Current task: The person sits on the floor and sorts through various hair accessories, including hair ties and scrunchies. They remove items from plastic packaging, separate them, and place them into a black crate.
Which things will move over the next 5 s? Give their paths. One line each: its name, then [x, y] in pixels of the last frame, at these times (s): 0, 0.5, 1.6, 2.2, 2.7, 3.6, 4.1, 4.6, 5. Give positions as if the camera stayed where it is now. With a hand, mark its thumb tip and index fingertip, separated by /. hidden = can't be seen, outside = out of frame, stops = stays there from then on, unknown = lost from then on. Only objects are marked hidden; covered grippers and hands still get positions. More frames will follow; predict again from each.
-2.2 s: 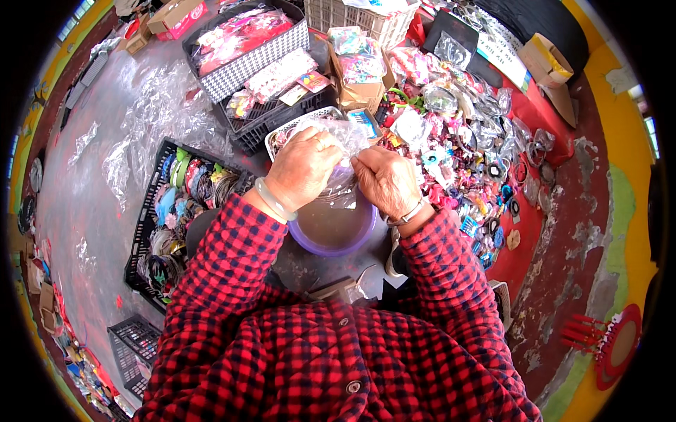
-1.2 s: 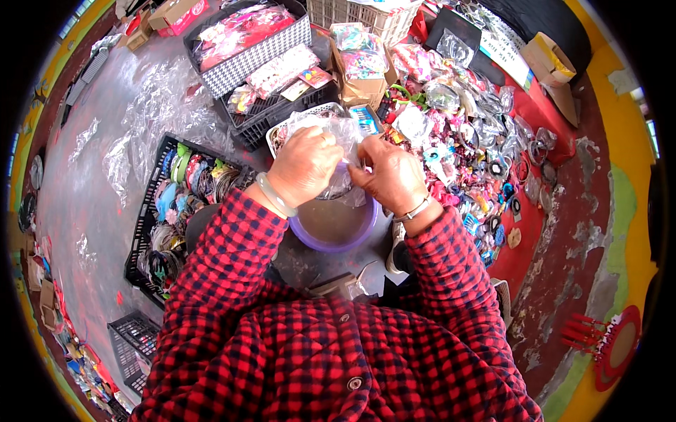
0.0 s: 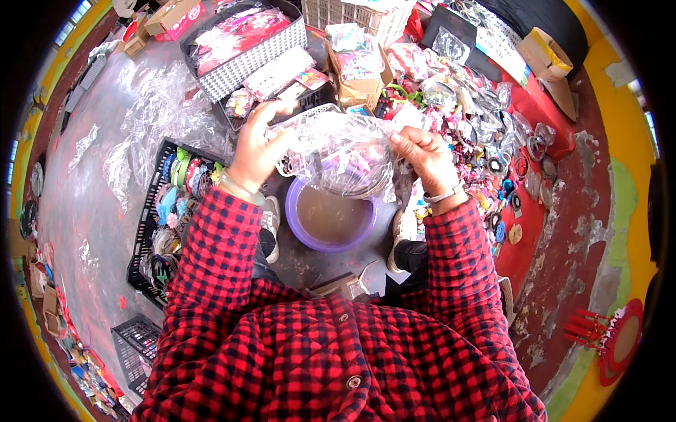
clear plastic bag: [338, 153] [342, 198] [348, 127] [343, 92] [308, 96] [281, 79] [315, 99] [310, 84] [307, 87]
bunch of patterned headbands: [349, 166] [341, 205] [377, 133] [370, 107] [329, 110] [301, 90] [328, 111] [328, 109] [320, 106]
gray-brown cloth: [402, 181] hidden [434, 159] [408, 163] [386, 181] [377, 190] [359, 192] [381, 191] [373, 182]
left hand: [295, 130]/[297, 109] [345, 169]/[343, 154] [233, 98]/[241, 97] [290, 118]/[311, 120] [293, 108]/[312, 115] [262, 94]/[280, 97] [290, 104]/[310, 103] [286, 99]/[307, 111] [273, 97]/[295, 103]
right hand: [392, 143]/[396, 156] [352, 163]/[355, 162] [443, 113]/[438, 121] [437, 117]/[428, 114] [386, 133]/[384, 146] [383, 135]/[371, 148] [342, 166]/[349, 180] [365, 140]/[377, 143] [384, 137]/[383, 152]

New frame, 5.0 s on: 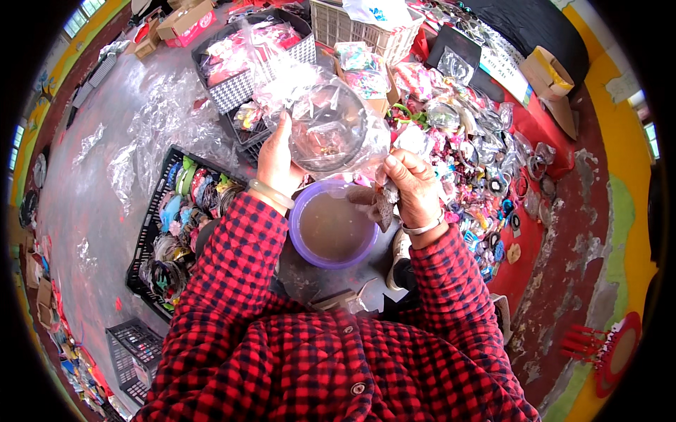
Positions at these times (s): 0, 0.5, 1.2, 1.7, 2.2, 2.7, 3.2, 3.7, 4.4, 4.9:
clear plastic bag: [317, 108] [315, 109] [357, 133] [348, 126] [379, 132] [340, 119] [362, 111] [316, 144] [349, 135] [329, 134]
bunch of patterned headbands: [327, 127] [329, 136] [354, 168] [346, 155] [364, 165] [325, 128] [358, 135] [326, 148] [343, 144] [331, 144]
gray-brown cloth: [377, 203] hidden hidden [411, 202] [420, 186] [376, 212] [389, 202] [392, 198] [395, 193] [397, 199]
left hand: [283, 115]/[303, 122] [292, 115]/[308, 120] [347, 156]/[349, 147] [319, 136]/[327, 140] [324, 136]/[339, 150] [276, 118]/[303, 119] [320, 131]/[328, 124] [334, 140]/[344, 139] [323, 149]/[326, 140] [313, 144]/[305, 133]
right hand: [388, 160]/[387, 175] [377, 165]/[392, 145] [391, 157]/[396, 161] [414, 148]/[416, 134] [431, 136]/[421, 143] [390, 151]/[373, 164] [411, 143]/[398, 146] [363, 166]/[361, 160] [415, 144]/[409, 151] [373, 176]/[398, 125]

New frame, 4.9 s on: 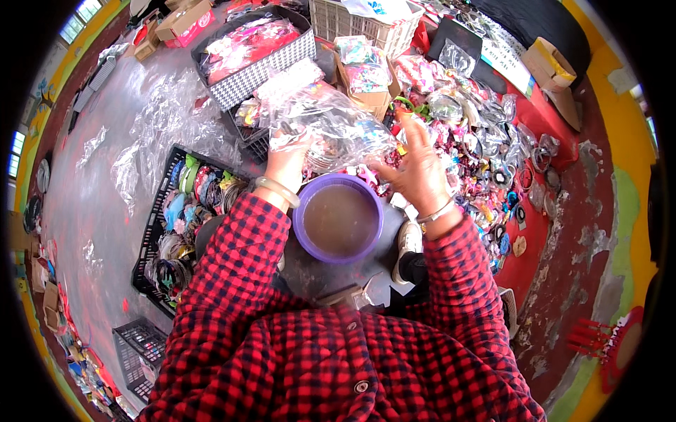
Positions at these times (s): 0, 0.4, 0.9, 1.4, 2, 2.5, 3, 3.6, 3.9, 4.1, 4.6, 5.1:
clear plastic bag: [330, 127] [382, 154] [355, 162] [346, 149] [348, 175] [299, 179] [128, 142] [126, 167] stops
bunch of patterned headbands: [333, 137] [370, 164] [342, 124] [329, 125] [384, 125] [425, 103] [405, 112] [376, 122] [372, 120] [366, 124] [375, 142] [371, 145]
gray-brown cloth: [401, 191] [403, 195] [408, 194] [415, 179] [411, 186] [424, 173] [406, 183] [394, 188] [389, 195] stops
left hand: [315, 137]/[306, 126] [348, 184]/[351, 166] [304, 144]/[311, 127] [302, 141]/[305, 125] [317, 139]/[325, 127] [287, 151]/[290, 147] [108, 120]/[113, 120] [205, 115]/[211, 120] [320, 118]/[338, 120] [330, 127]/[346, 124] [364, 159]/[373, 156] [358, 149]/[364, 147]
right hand: [376, 168]/[400, 115] [420, 140]/[417, 138] [400, 159]/[401, 163] [404, 140]/[407, 126] [415, 133]/[410, 134] [446, 124]/[441, 123] [429, 125]/[425, 127] [404, 132]/[401, 131] [400, 135]/[395, 135] [396, 137]/[389, 137] [388, 141]/[375, 144] [389, 147]/[380, 143]

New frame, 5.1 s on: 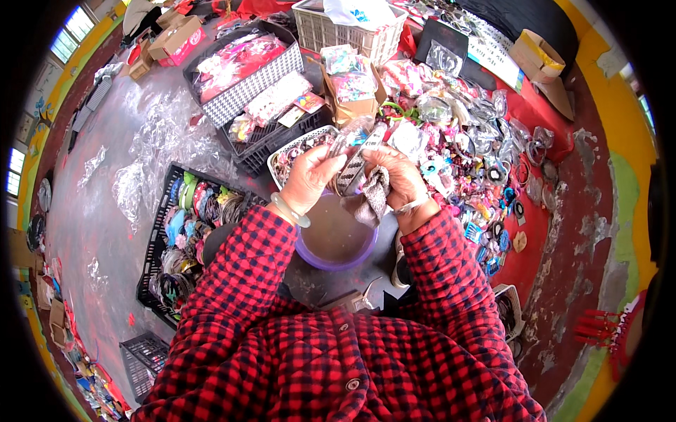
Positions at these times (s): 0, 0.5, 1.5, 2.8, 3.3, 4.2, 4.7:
bunch of patterned headbands: [354, 153] [350, 148] [338, 146] [344, 155] [328, 154] stops
gray-brown cloth: [373, 196] [375, 199] [414, 135] [344, 201] [371, 187] [378, 196] [374, 196]
left hand: [342, 158]/[349, 155] [355, 176]/[357, 150] [332, 157]/[331, 152] [342, 194]/[354, 177] [311, 190]/[314, 172] [309, 189]/[313, 174] [318, 191]/[321, 176]
right hand: [370, 153]/[361, 150] [365, 156]/[358, 152] [442, 125]/[422, 112] [346, 190]/[368, 185] [378, 192]/[385, 177] [382, 182]/[384, 178] [385, 201]/[377, 181]

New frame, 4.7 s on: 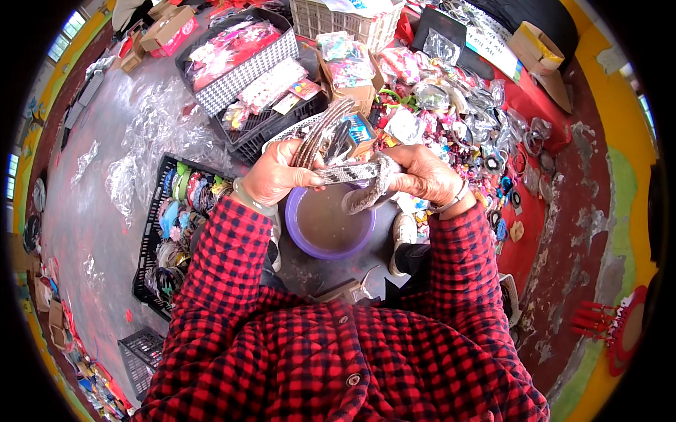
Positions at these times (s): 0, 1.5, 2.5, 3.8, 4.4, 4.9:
bunch of patterned headbands: [327, 142] [305, 129] [310, 136] [323, 144] [302, 122] [318, 153]
gray-brown cloth: [374, 184] [371, 119] [357, 133] [373, 146] [351, 139] [331, 165]
left hand: [316, 179]/[319, 163] [318, 144]/[315, 132] [320, 134]/[324, 132] [326, 143]/[330, 142] [301, 128]/[304, 134] [313, 133]/[323, 135]
right hand: [387, 189]/[376, 168] [407, 114]/[381, 107] [337, 151]/[347, 148] [335, 175]/[343, 169] [339, 177]/[343, 168] [328, 173]/[339, 170]

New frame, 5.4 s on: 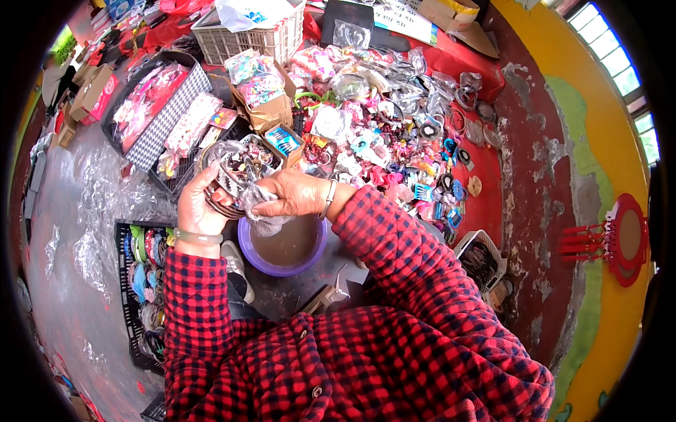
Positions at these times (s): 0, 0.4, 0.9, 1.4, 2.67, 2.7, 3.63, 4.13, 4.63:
bunch of patterned headbands: [232, 181] [234, 179] [244, 170] [234, 164] [186, 171] [187, 169] [199, 176] [205, 178] [215, 176]
gray-brown cloth: [261, 207] [262, 202] [260, 192] [273, 187] [320, 119] [321, 118] [337, 158] [332, 115] [338, 178]
left hand: [212, 163]/[221, 163] [219, 165]/[231, 165] [244, 168]/[248, 175] [220, 162]/[227, 169] [158, 159]/[169, 157] [161, 158]/[172, 155] [181, 157]/[191, 152] [188, 159]/[196, 154] [198, 157]/[208, 153]
right hand: [257, 213]/[259, 202] [260, 207]/[267, 193] [272, 196]/[273, 192] [282, 194]/[282, 188] [345, 107]/[330, 111] [347, 105]/[331, 108] [352, 105]/[368, 110] [374, 94]/[354, 78] [382, 95]/[364, 83]

